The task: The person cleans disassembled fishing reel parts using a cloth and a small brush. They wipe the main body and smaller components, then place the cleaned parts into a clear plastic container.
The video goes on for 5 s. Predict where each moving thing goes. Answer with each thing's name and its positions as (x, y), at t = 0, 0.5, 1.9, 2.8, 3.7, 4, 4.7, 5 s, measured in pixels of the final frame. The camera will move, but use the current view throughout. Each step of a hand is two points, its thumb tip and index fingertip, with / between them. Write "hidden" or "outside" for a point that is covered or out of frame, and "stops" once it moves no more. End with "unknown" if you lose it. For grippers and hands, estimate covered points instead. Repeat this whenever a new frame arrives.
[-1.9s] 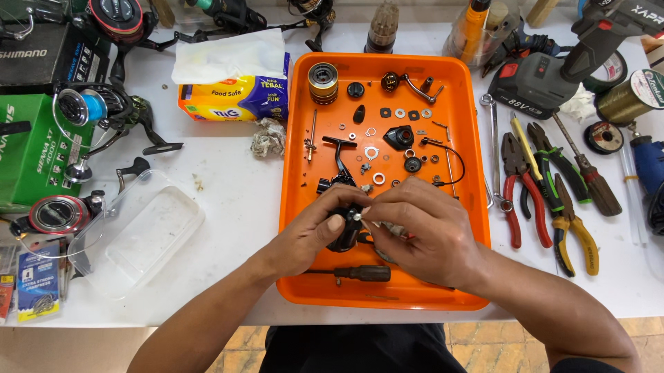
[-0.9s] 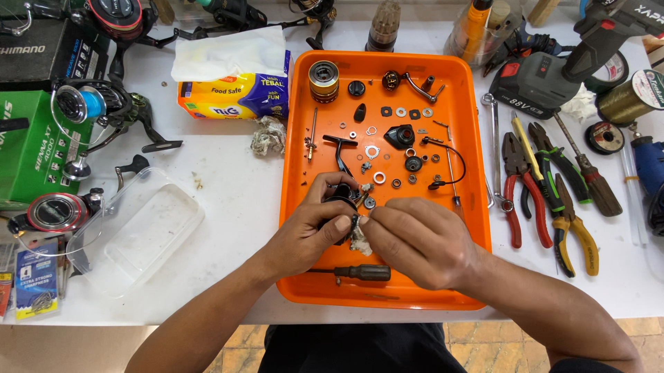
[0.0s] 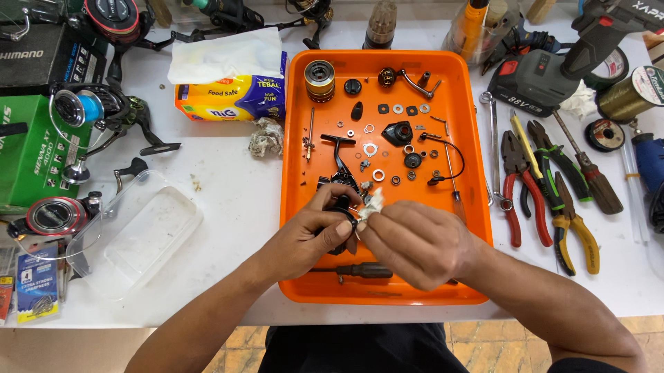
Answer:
black reel rotor: (338, 223) (324, 216) (334, 228) (337, 232) (341, 226) (342, 224) (330, 213) (332, 211)
stained white wiping tissue: (371, 210) (385, 272) (389, 221) (382, 218) (364, 206) (357, 224) (368, 246) (360, 233)
left hand: (349, 229)/(356, 250) (363, 257)/(342, 229) (304, 208)/(345, 249) (321, 206)/(363, 238) (347, 215)/(368, 247) (348, 219)/(363, 249) (359, 238)/(352, 236) (359, 236)/(348, 237)
right hand: (365, 234)/(358, 230) (360, 247)/(365, 251) (384, 212)/(380, 202) (372, 212)/(368, 205) (360, 223)/(351, 227) (361, 220)/(360, 222) (365, 232)/(363, 227) (364, 229)/(358, 231)

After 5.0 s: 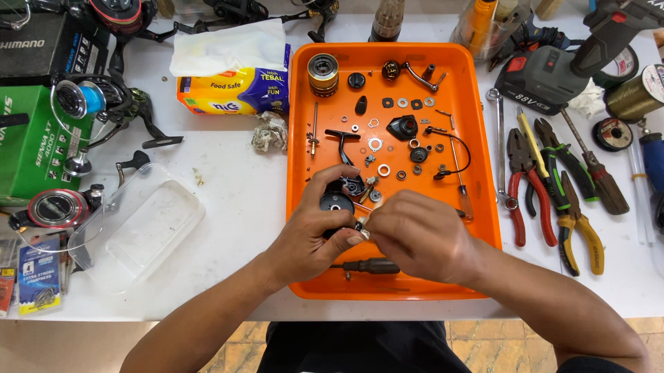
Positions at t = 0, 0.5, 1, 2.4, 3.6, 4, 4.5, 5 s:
black reel rotor: (336, 208) (321, 208) (339, 215) (340, 193) (339, 230) (337, 221) (344, 220) (335, 222)
stained white wiping tissue: (365, 231) (381, 244) (377, 209) hidden (456, 199) stops
left hand: (364, 234)/(352, 234) (348, 232)/(349, 226) (340, 200)/(354, 227) (357, 215)/(340, 158) (368, 242)/(337, 203) (366, 225)/(339, 182) (364, 233)/(337, 198) (362, 233)/(334, 193)
right hand: (369, 227)/(362, 229) (373, 222)/(370, 223) (372, 202)/(366, 195) (413, 188)/(410, 187) (368, 218)/(379, 252) (375, 220)/(394, 228) (374, 208)/(359, 229) (369, 206)/(370, 237)

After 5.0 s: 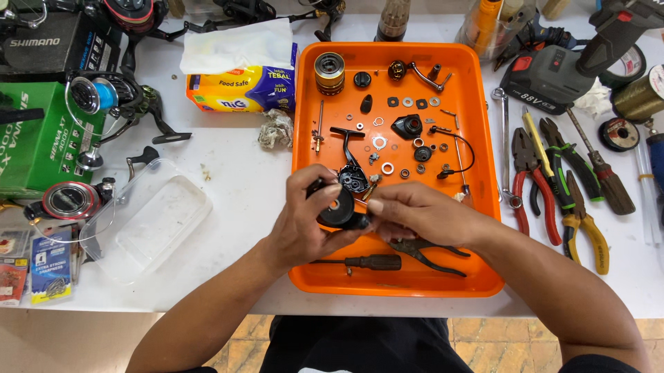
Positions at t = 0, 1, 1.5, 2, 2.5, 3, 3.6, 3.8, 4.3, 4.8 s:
black reel rotor: (336, 206) (253, 139) (258, 161) (263, 167) stops
stained white wiping tissue: (458, 197) (458, 197) (458, 197) (458, 197) (410, 181) (354, 164) (340, 160) (338, 167) (359, 186) (362, 184)
left hand: (365, 228)/(337, 188) (280, 146)/(246, 111) (277, 167)/(248, 143) (274, 194)/(261, 134) (289, 162)/(281, 118) (357, 163)/(362, 146) (351, 155)/(354, 130) (352, 164)/(352, 136) (367, 181)/(380, 165) (374, 183)/(375, 171)
right hand: (372, 201)/(373, 233) (433, 127)/(437, 138) (427, 135)/(429, 133) (437, 204)/(423, 195) (424, 179)/(430, 176) (387, 156)/(387, 146) (420, 137)/(418, 125) (430, 139)/(431, 124) (379, 199)/(378, 193) (387, 182)/(382, 179)

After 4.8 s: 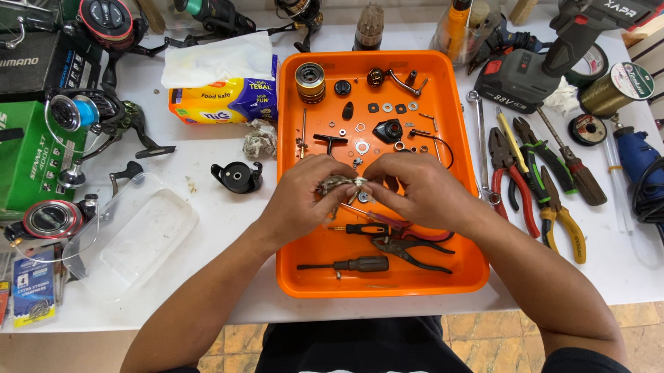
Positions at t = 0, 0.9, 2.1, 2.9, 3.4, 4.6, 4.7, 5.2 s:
stained white wiping tissue: (342, 186) (305, 144) (316, 139) (336, 160) (343, 168) (362, 185) stops
silver flat washer: (413, 106) (413, 106) (395, 107) hidden hidden hidden hidden hidden
left hand: (355, 186)/(356, 175) (304, 150)/(303, 125) (323, 164)/(314, 121) (337, 172)/(333, 130) (342, 172)/(344, 153) (345, 179)/(341, 154) stops
right hand: (368, 184)/(363, 182) (425, 107)/(424, 94) (399, 97)/(404, 87) (345, 162)/(335, 151) (354, 180)/(359, 136) (357, 181)/(352, 174) (358, 181)/(353, 176) (361, 185)/(353, 174)

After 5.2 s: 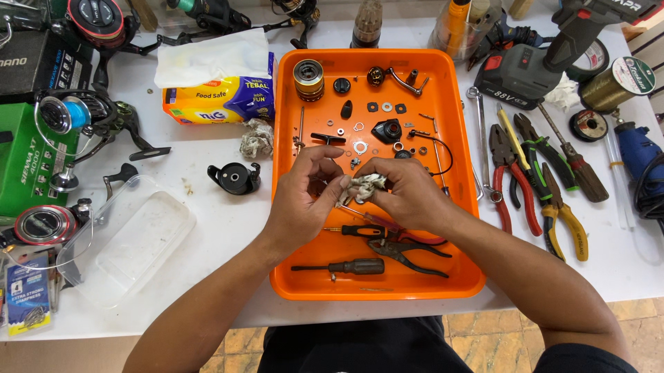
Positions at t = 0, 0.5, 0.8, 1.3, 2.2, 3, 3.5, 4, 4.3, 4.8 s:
stained white wiping tissue: (363, 188) (366, 187) (363, 184) (366, 184) (372, 183) (370, 184) (375, 171) (382, 174) (433, 126) (413, 113)
left hand: (347, 178)/(343, 155) (336, 168)/(332, 146) (336, 168)/(333, 148) (340, 172)/(340, 158) (344, 172)/(349, 163) (350, 179)/(352, 176) (336, 165)/(335, 166) (348, 175)/(347, 175) (341, 169)/(341, 173) (338, 166)/(338, 170)
right hand: (362, 186)/(353, 175) (362, 186)/(355, 174) (364, 184)/(355, 181) (362, 185)/(359, 185) (357, 183)/(356, 177) (361, 185)/(358, 182) (368, 175)/(353, 159) (357, 178)/(351, 170) (403, 126)/(401, 121) (415, 104)/(428, 98)

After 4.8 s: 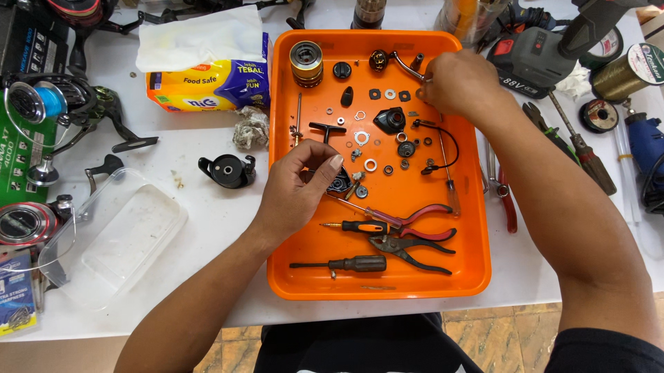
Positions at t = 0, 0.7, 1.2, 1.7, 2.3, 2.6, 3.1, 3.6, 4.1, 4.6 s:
stained white wiping tissue: (419, 102) (397, 87) (391, 98) (378, 151) (373, 182) (364, 168) (356, 139) (360, 176) (358, 176) (346, 186)
dark round washer: (405, 95) (390, 98) (357, 119) (343, 166) (347, 168) (350, 170) (318, 140) (364, 193) (362, 184) (353, 172)
left hand: (340, 160)/(339, 164) (337, 160)/(338, 162) (340, 160)/(340, 160) (341, 167)/(340, 164) (356, 184)/(355, 179) (340, 169)/(340, 164) (309, 143)/(309, 143) (357, 188)/(352, 186) (349, 180)/(348, 177) (340, 173)/(338, 173)
right hand: (420, 91)/(434, 85) (390, 99)/(397, 84) (365, 118)/(370, 112) (352, 171)/(345, 155) (378, 169)/(349, 135) (390, 156)/(376, 149) (403, 139)/(403, 151) (372, 184)/(369, 181) (373, 182)/(368, 165) (364, 191)/(359, 181)

